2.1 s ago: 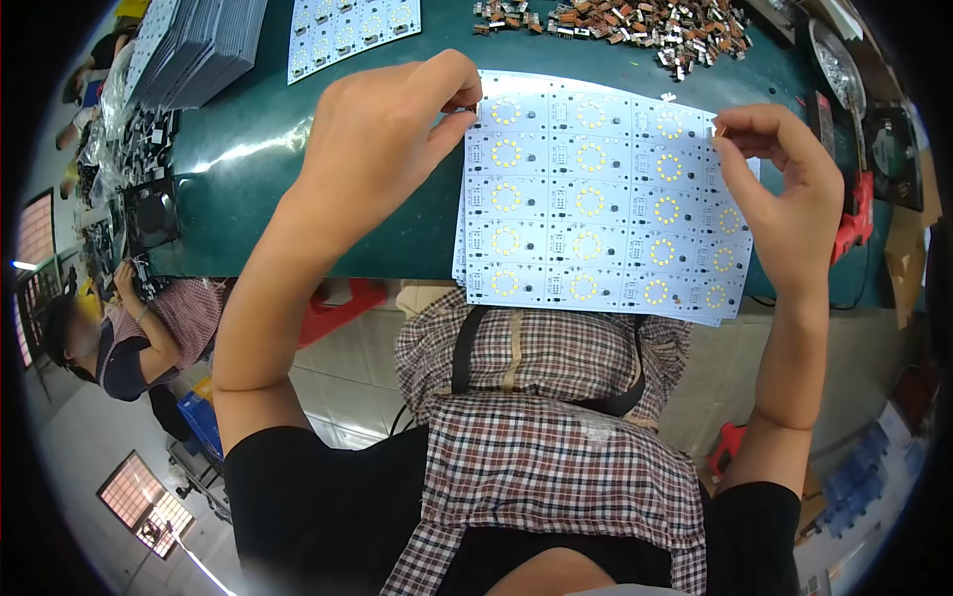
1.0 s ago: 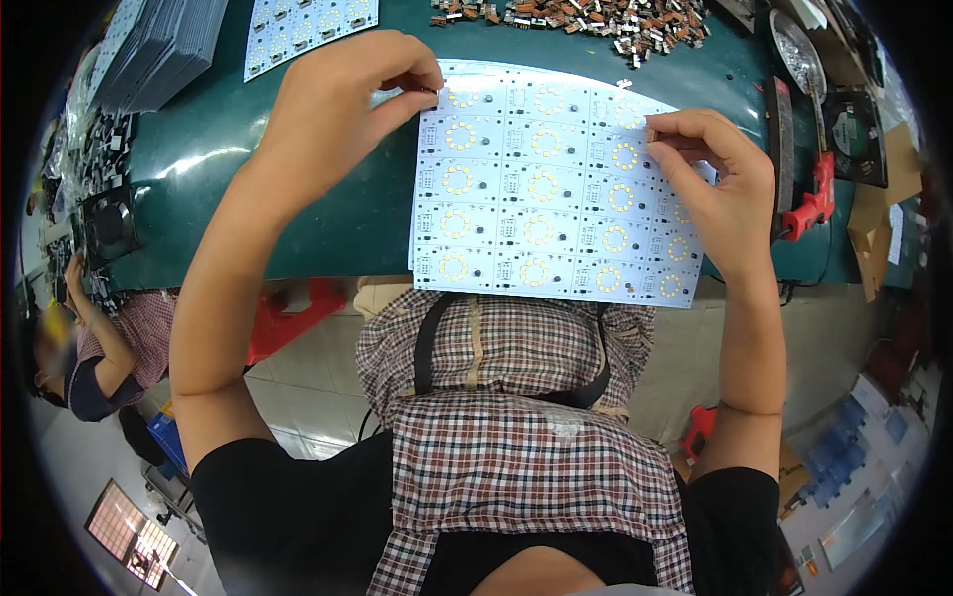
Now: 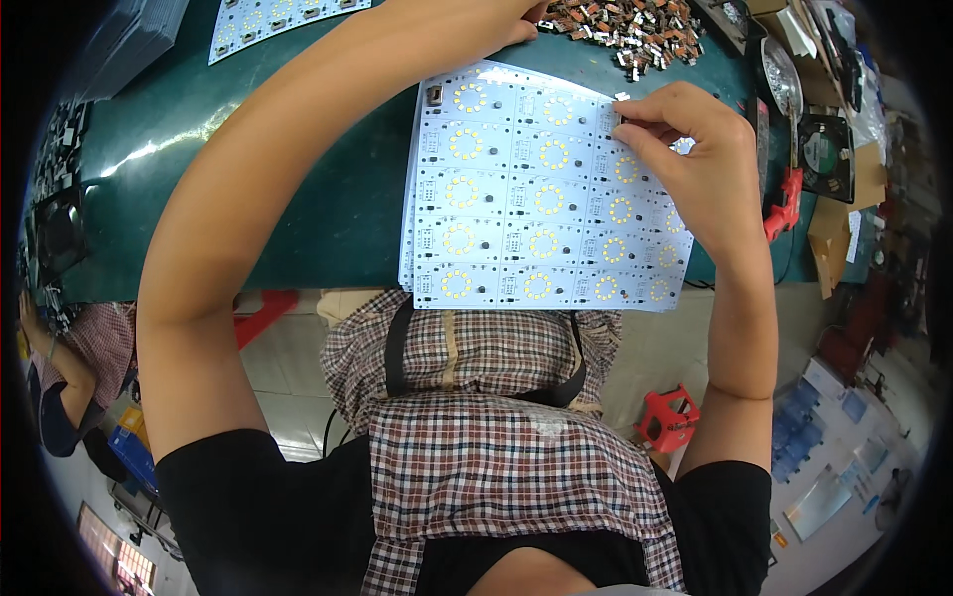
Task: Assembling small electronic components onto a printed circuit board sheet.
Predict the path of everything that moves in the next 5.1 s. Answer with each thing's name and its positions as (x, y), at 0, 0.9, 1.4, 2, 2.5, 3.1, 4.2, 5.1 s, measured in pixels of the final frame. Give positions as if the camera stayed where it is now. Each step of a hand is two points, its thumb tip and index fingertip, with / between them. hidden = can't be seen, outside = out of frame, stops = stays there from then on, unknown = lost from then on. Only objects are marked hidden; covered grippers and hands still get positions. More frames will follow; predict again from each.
small metal slide switch: hidden hidden (535, 89) (546, 140) (556, 132) (551, 129) (557, 117) (544, 103)
left hand: (518, 28)/(509, 19) (500, 27)/(503, 12) (529, 105)/(531, 82) (530, 150)/(540, 124) (542, 142)/(552, 119) (535, 134)/(549, 117) (538, 126)/(545, 104) (532, 113)/(538, 93)
right hand: (630, 131)/(623, 108) (632, 126)/(630, 119) (642, 133)/(641, 122) (645, 128)/(644, 110) (649, 124)/(646, 105) (650, 119)/(647, 103) (645, 126)/(648, 108) (629, 122)/(632, 113)

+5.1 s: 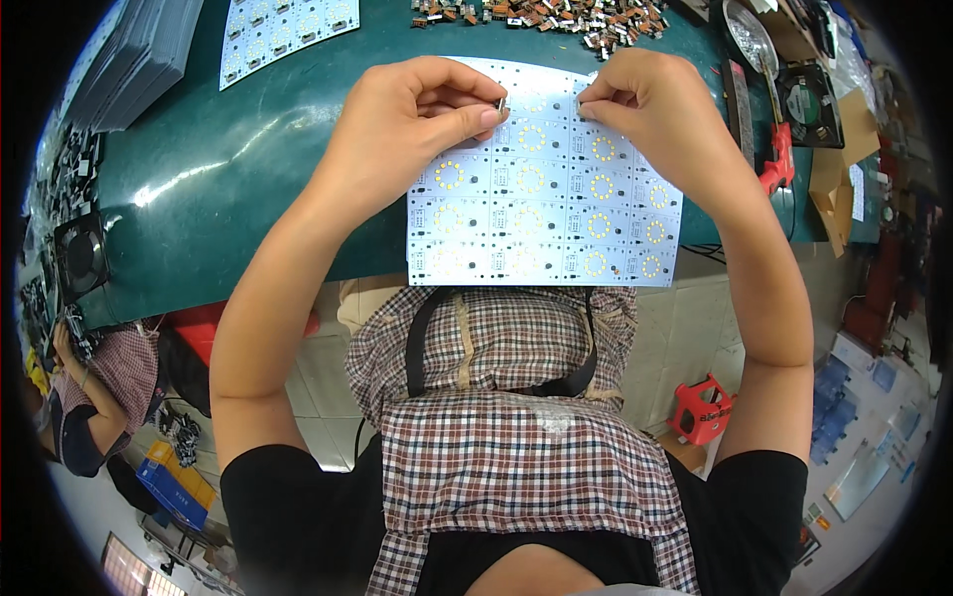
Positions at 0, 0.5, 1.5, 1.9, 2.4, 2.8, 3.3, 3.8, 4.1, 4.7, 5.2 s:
small metal slide switch: hidden hidden (652, 43) (674, 69) (647, 156) (657, 148) (664, 144) (683, 141) (666, 159) (640, 156) (631, 153)
left hand: (490, 115)/(496, 97) (484, 114)/(479, 93) (471, 112)/(474, 101) (471, 110)/(470, 97) (469, 103)/(462, 92) (470, 106)/(463, 96) (472, 106)/(467, 94) (470, 102)/(469, 91) (485, 102)/(473, 97) (480, 18)/(469, 16) (457, 22)/(452, 15)
right hand: (591, 111)/(593, 103) (594, 106)/(589, 94) (637, 55)/(651, 46) (667, 88)/(667, 69) (634, 177)/(627, 149) (649, 164)/(637, 141) (661, 165)/(652, 141) (679, 158)/(677, 134) (665, 180)/(664, 156) (649, 175)/(645, 150) (649, 170)/(643, 148)

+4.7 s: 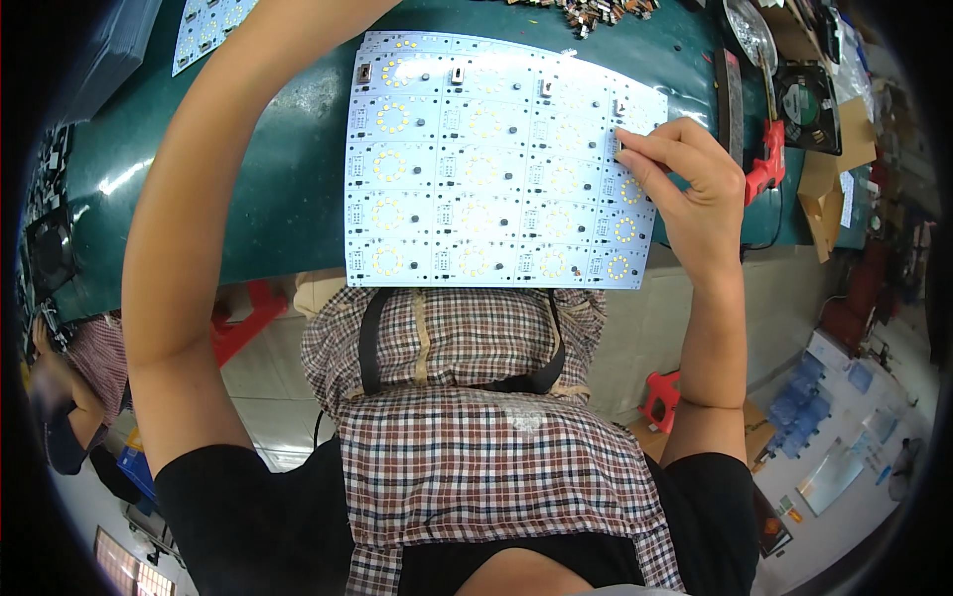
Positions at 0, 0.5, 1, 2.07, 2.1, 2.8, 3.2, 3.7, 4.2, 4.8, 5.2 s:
small metal slide switch: hidden hidden hidden (479, 113) (478, 113) (452, 121) (371, 114) (360, 115) stops
small metal slide switch: hidden hidden hidden hidden hidden (582, 28) (616, 18) (623, 135) (577, 205) (577, 195) (609, 171)
left hand: outside outside outside (456, 110)/(470, 98) (454, 112)/(467, 99) (429, 128)/(433, 101) (355, 123)/(370, 94) (346, 125)/(349, 100) (326, 128)/(342, 106) (337, 126)/(351, 109) (345, 114)/(348, 93)
right hand: (626, 160)/(624, 133) (626, 156)/(623, 131) (631, 155)/(630, 134) (648, 155)/(645, 133) (648, 155)/(645, 134) (595, 38)/(598, 28) (620, 28)/(625, 16) (623, 152)/(619, 119) (576, 219)/(574, 191) (578, 206)/(576, 179) (613, 176)/(595, 150)

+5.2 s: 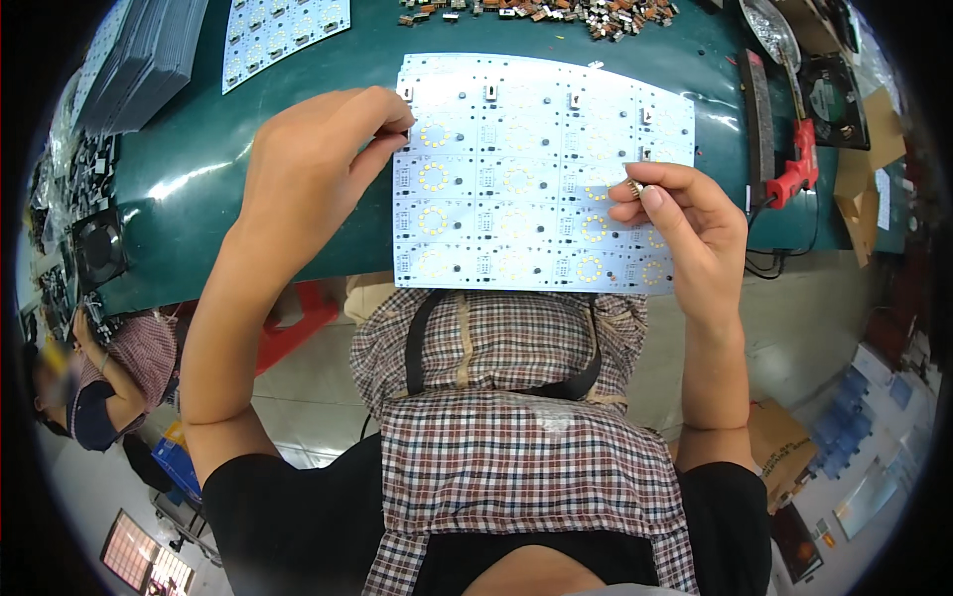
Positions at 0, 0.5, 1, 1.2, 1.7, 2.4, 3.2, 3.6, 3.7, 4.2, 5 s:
small metal slide switch: (636, 188) (647, 176) (648, 140) (618, 150) (576, 146) (574, 143) stops
small metal slide switch: hidden hidden hidden hidden (494, 135) (511, 195) (508, 163) (495, 153) (483, 148) (472, 133) (475, 148)
small metal slide switch: (596, 64) (596, 64) (596, 64) (596, 64) (596, 64) (596, 64) (596, 64) (596, 64) (596, 64) (597, 65) (674, 100)
left hand: (394, 141)/(394, 122) (400, 120)/(405, 98) (451, 19)/(443, 12) outside (467, 144)/(479, 125) (484, 205)/(503, 187) (484, 175)/(496, 146) (477, 178)/(483, 134) (470, 171)/(473, 131) (459, 145)/(459, 127) (451, 147)/(456, 140)
right hand: (644, 192)/(626, 167) (655, 191)/(649, 159) (655, 161)/(653, 129) (636, 166)/(630, 137) (599, 162)/(600, 139) (608, 162)/(603, 135) (617, 150)/(614, 138) (632, 130)/(634, 117) (661, 86)/(659, 73) (607, 65)/(606, 55) (681, 111)/(687, 95)

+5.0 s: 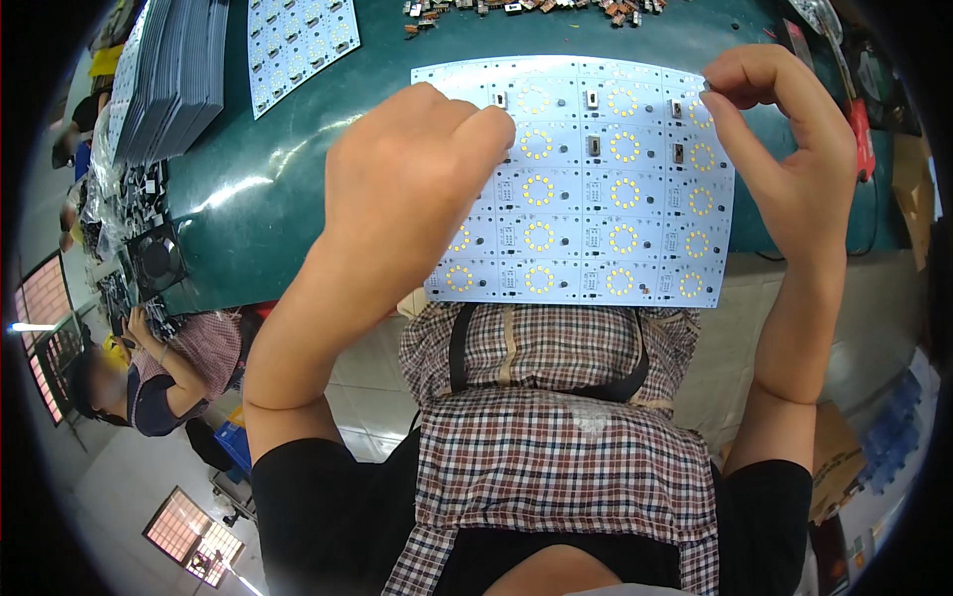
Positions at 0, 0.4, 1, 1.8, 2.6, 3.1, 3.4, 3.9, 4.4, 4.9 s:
small metal slide switch: (505, 152) (491, 151) (495, 143) (512, 131) stops
small metal slide switch: (704, 88) (712, 130) (696, 179) (717, 164) (688, 192) (683, 184) stops
small metal slide switch: hidden hidden hidden hidden hidden (483, 103) (487, 138) (506, 184) (519, 190) (495, 183)
left hand: (480, 154)/(482, 147) (468, 153)/(481, 145) (474, 140)/(477, 134) (499, 7)/outside (467, 1)/(461, 1) (451, 120)/(454, 96) (459, 156)/(462, 125) (487, 201)/(495, 169) (502, 209)/(510, 180) (478, 199)/(480, 172)
right hand: (718, 99)/(721, 80) (725, 144)/(732, 132) (704, 183)/(686, 149) (728, 178)/(724, 147) (705, 202)/(700, 173) (707, 197)/(696, 165) (712, 195)/(698, 164) (721, 188)/(708, 168) (716, 184)/(712, 170) (721, 184)/(711, 157)

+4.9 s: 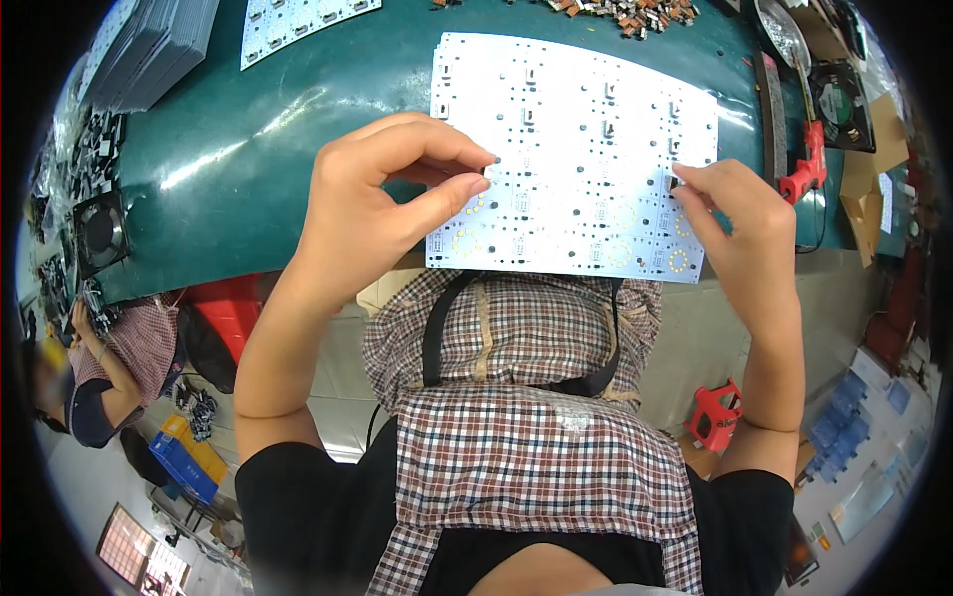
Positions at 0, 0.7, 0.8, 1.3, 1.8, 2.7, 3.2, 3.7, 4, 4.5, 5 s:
small metal slide switch: (487, 171) (453, 162) (441, 161) (429, 158) (423, 161) (427, 164) (427, 159) (435, 161) stops
small metal slide switch: hidden (641, 29) (643, 26) (706, 114) (630, 255) (603, 256) (640, 224) (679, 203) (651, 176) (624, 176) (611, 166)
left hand: (469, 186)/(476, 159) (432, 180)/(439, 170) (426, 175)/(429, 166) (410, 171)/(414, 161) (403, 166)/(409, 156) (405, 166)/(410, 158) (400, 166)/(412, 150) (429, 127)/(431, 110) (498, 6)/outside outside (444, 20)/(449, 33)
right hand: (692, 191)/(686, 167) (650, 35)/(650, 30) (660, 34)/(653, 26) (715, 130)/(704, 110) (642, 263)/(630, 238) (608, 269)/(605, 247) (644, 237)/(634, 206) (673, 219)/(674, 185) (655, 192)/(654, 155) (630, 190)/(630, 167) (624, 178)/(619, 157)

